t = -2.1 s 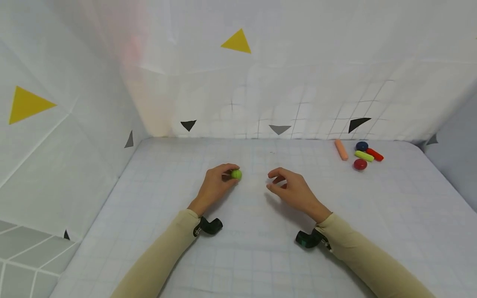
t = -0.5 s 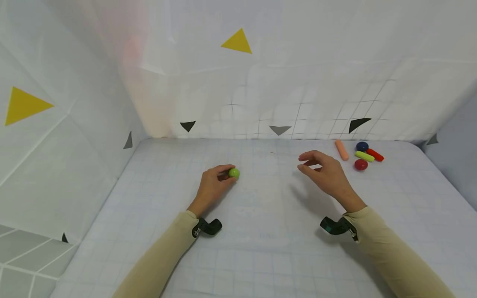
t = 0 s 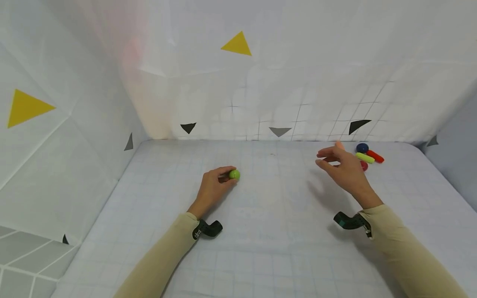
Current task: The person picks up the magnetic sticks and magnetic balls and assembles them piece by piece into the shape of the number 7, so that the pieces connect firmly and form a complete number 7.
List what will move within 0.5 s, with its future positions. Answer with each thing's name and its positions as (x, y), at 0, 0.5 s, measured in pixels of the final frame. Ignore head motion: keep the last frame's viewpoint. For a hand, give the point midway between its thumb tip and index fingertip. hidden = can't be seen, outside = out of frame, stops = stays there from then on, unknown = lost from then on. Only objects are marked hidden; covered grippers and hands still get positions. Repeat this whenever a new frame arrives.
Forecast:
right hand: (322, 157) (350, 149)

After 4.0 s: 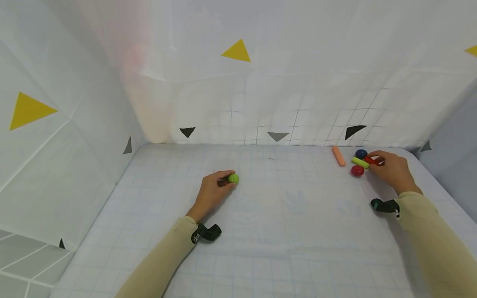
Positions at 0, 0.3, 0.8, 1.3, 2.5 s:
red magnetic stick: (373, 161) (375, 163) (378, 159) (371, 154) (351, 149)
right hand: (376, 163) (378, 165) (380, 160) (374, 155) (357, 150)

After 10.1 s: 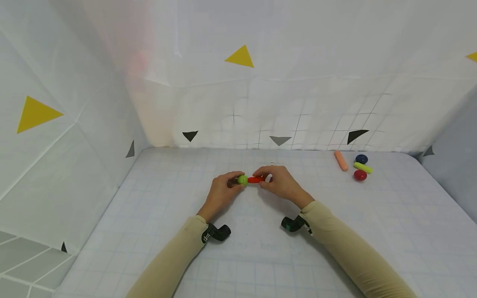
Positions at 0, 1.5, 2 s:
right hand: (262, 180) (286, 176) (302, 172)

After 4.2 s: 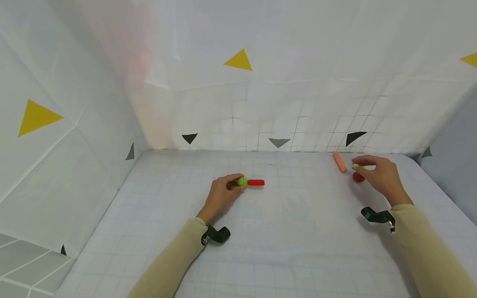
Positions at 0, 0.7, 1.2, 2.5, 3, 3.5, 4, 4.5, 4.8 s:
red magnetic ball: (359, 176) (359, 176) (359, 178) (357, 175) (354, 172) (352, 171) (347, 169) (338, 169) (333, 168)
right hand: (359, 164) (362, 174) (363, 177) (362, 173) (360, 169) (357, 169) (350, 167) (342, 167) (337, 167)

